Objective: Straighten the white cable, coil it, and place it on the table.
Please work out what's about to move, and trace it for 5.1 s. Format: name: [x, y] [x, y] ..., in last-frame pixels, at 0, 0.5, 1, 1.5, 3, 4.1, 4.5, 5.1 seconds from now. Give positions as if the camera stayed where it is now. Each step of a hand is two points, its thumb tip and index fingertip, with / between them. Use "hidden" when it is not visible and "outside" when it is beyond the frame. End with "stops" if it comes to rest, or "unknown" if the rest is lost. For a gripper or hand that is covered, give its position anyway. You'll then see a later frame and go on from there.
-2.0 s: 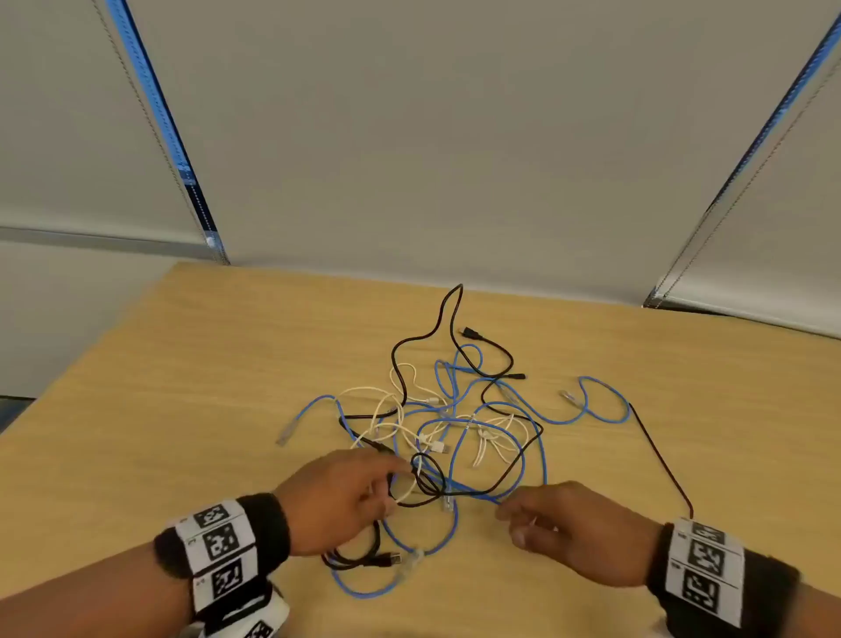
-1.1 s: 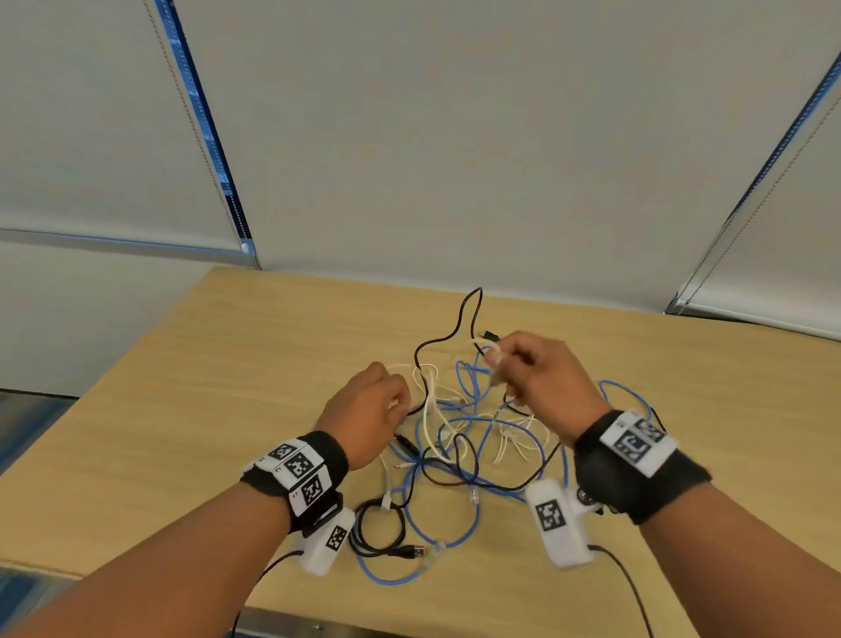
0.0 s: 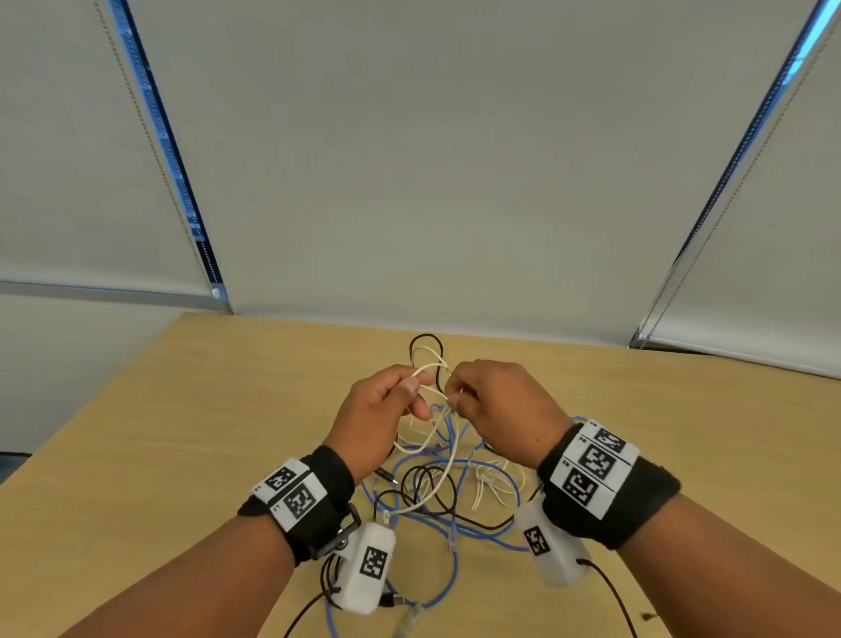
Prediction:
white USB cable: [431, 401] [429, 389] [438, 392] [421, 334] [462, 317] [458, 292] [451, 332] [473, 333]
left hand: [409, 378]/[434, 379] [398, 372]/[421, 358] [423, 367]/[434, 360] [357, 328]/[360, 330] [484, 361]/[461, 367] [452, 295]/[452, 308] [412, 328]/[419, 339] [415, 355]/[412, 370]
right hand: [453, 393]/[450, 398] [500, 342]/[493, 353] [453, 356]/[450, 360] [495, 344]/[491, 340] [482, 339]/[475, 314] [475, 282]/[469, 296] [524, 321]/[518, 300] [531, 321]/[523, 333]

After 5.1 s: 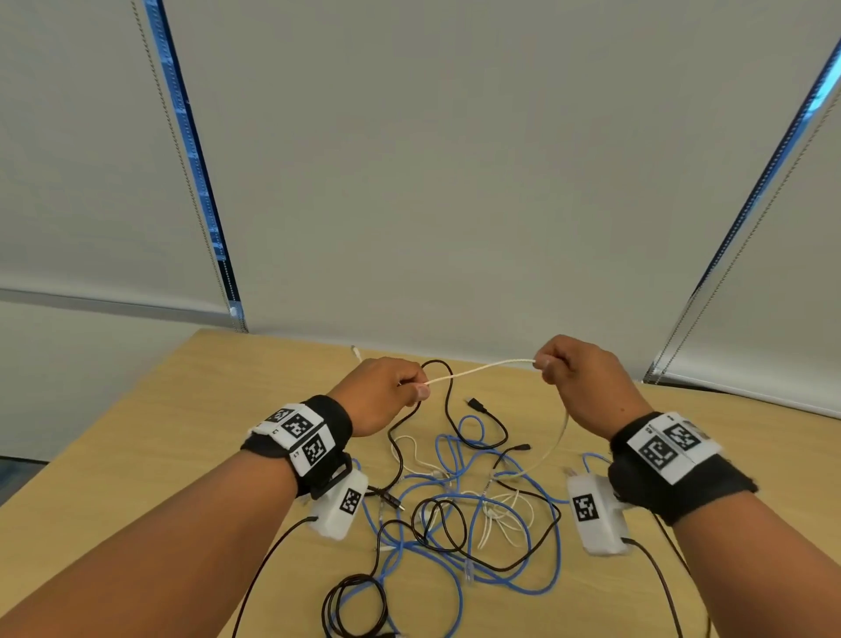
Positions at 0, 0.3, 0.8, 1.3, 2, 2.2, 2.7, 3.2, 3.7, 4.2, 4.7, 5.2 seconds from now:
white USB cable: [486, 366] [466, 379] [480, 367] [431, 383] [489, 332] [500, 343] [415, 435] [477, 372] [466, 376] [431, 400] [467, 373] [465, 370]
left hand: [427, 385]/[424, 400] [460, 381]/[461, 393] [361, 361]/[369, 377] [396, 330]/[406, 338] [394, 398]/[393, 409] [387, 382]/[394, 395] [410, 352]/[427, 347] [459, 378]/[466, 393] [456, 379]/[463, 400] [422, 341]/[425, 353] [446, 362]/[449, 390] [433, 345]/[438, 371]
right hand: [544, 356]/[536, 368] [466, 379]/[467, 380] [578, 345]/[564, 354] [452, 391]/[448, 363] [521, 326]/[505, 336] [547, 337]/[540, 340] [424, 462]/[418, 456] [496, 342]/[483, 354] [478, 354]/[468, 356] [436, 420]/[422, 421] [475, 349]/[469, 362] [458, 358]/[453, 366]

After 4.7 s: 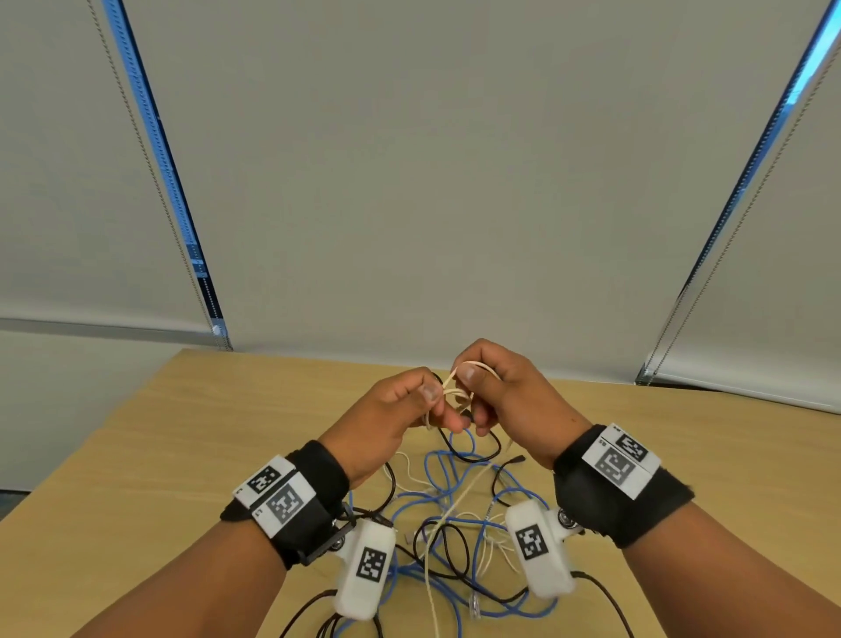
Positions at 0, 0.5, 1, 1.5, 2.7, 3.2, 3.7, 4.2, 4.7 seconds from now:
white USB cable: [455, 392] [453, 389] [431, 375] [449, 393] [436, 399] [440, 396] [416, 404] [441, 419] [431, 418]
left hand: [433, 381]/[437, 411] [419, 363]/[424, 391] [397, 348]/[405, 379] [434, 373]/[450, 399] [424, 382]/[434, 403] [427, 376]/[438, 399] [394, 385]/[407, 400] [430, 404]/[442, 416] [417, 400]/[429, 413]
right hand: [462, 366]/[457, 380] [445, 377]/[440, 385] [473, 385]/[467, 382] [464, 372]/[466, 392] [433, 415]/[441, 436] [443, 376]/[444, 387] [462, 405]/[465, 418] [487, 362]/[468, 358] [482, 368]/[459, 377]

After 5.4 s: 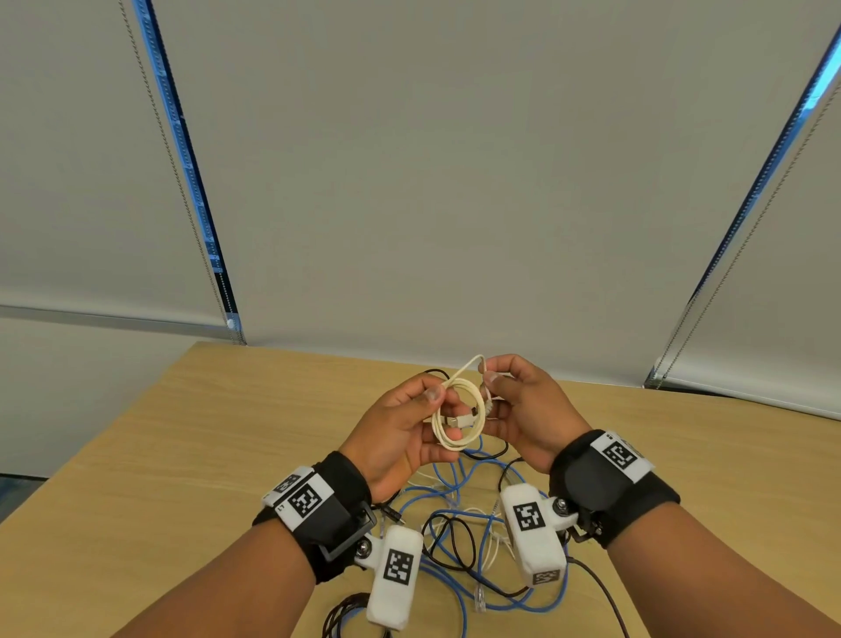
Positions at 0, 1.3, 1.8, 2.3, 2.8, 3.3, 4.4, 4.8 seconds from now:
white USB cable: [459, 410] [439, 391] [445, 396] [455, 397] [444, 394] [457, 431] [440, 460] [349, 437]
left hand: [444, 391]/[454, 401] [421, 390]/[429, 397] [428, 387]/[443, 387] [439, 383]/[443, 401] [434, 378]/[448, 396] [445, 405]/[462, 410] [432, 440]/[429, 456] [342, 432]/[337, 440]
right hand: [484, 374]/[476, 372] [478, 397]/[472, 407] [471, 408]/[455, 411] [460, 412]/[449, 421] [476, 412]/[462, 393] [463, 397]/[465, 400] [452, 436]/[442, 435] [468, 477]/[459, 482]

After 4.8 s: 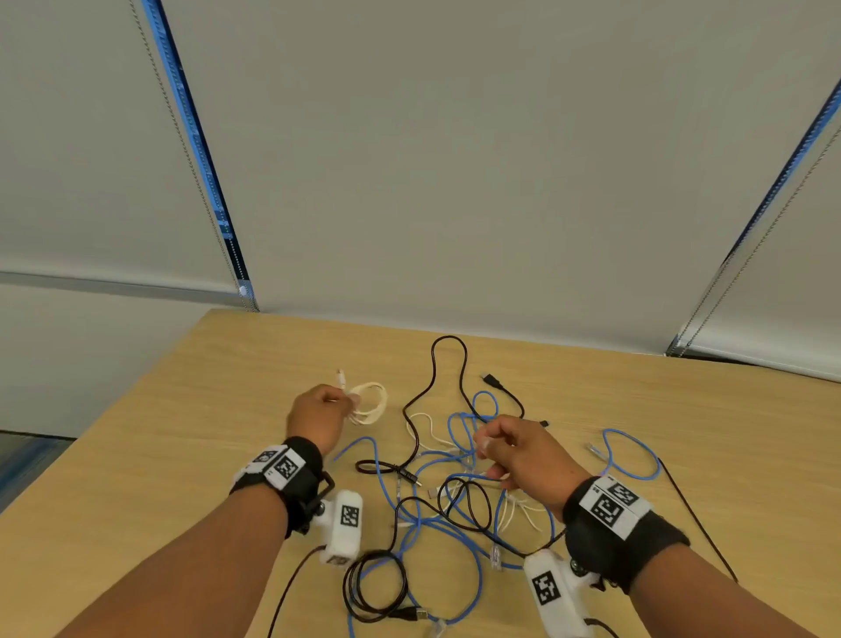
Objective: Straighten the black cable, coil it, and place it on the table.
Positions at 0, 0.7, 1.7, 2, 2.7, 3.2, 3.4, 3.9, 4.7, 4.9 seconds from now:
white USB cable: [365, 401] [308, 419] stops
thick black cable: [434, 375] [434, 375] [434, 375] [434, 375] [450, 373] [465, 391] [456, 391] [427, 429] [445, 360] [403, 326]
blue network cable: [453, 506] [446, 510] [470, 458] [464, 497] [467, 509] stops
left hand: [357, 397]/[353, 405] [392, 431]/[395, 434] [396, 323]/[403, 351] [384, 472]/[399, 453] [429, 408]/[441, 363] [426, 404]/[445, 399] [419, 377]/[436, 391] [397, 351]/[414, 350] [397, 331]/[394, 383] [356, 293]/[381, 326]
right hand: [485, 442]/[476, 448] [475, 477]/[465, 466] [471, 458]/[478, 466] [490, 457]/[465, 450] [492, 423]/[487, 394] [454, 419]/[446, 377] [437, 431]/[450, 436] [434, 447]/[429, 444] [491, 375]/[496, 373] [469, 413]/[458, 398]

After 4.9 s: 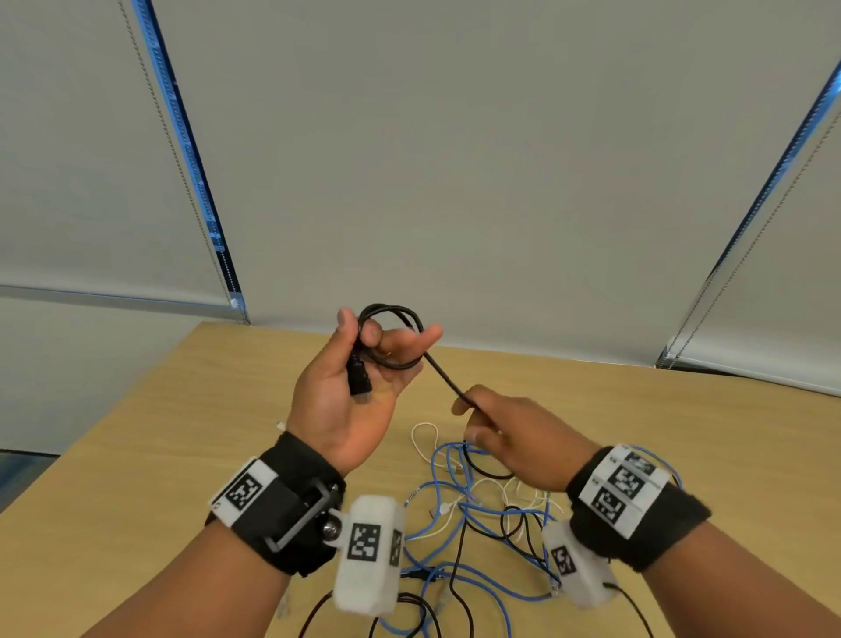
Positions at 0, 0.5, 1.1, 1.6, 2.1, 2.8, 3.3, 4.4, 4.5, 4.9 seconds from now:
thick black cable: [397, 342] [466, 394] [448, 369] [378, 281] [426, 293] [396, 291] [480, 391] [464, 388] stops
left hand: [350, 309]/[375, 343] [435, 372]/[455, 419] [419, 347]/[427, 383] [364, 266]/[387, 281] [395, 291]/[415, 308] [379, 269]/[402, 287] [456, 370]/[485, 408] [443, 369]/[455, 396] [446, 366]/[459, 391] [449, 376]/[468, 395]
right hand: [463, 429]/[453, 413] [462, 375]/[463, 373] [469, 353]/[467, 343] [441, 456]/[438, 459] [423, 411]/[444, 358] [406, 501]/[416, 514] [522, 346]/[505, 373] [504, 408]/[487, 404] [511, 395]/[496, 397] [473, 407]/[466, 412]

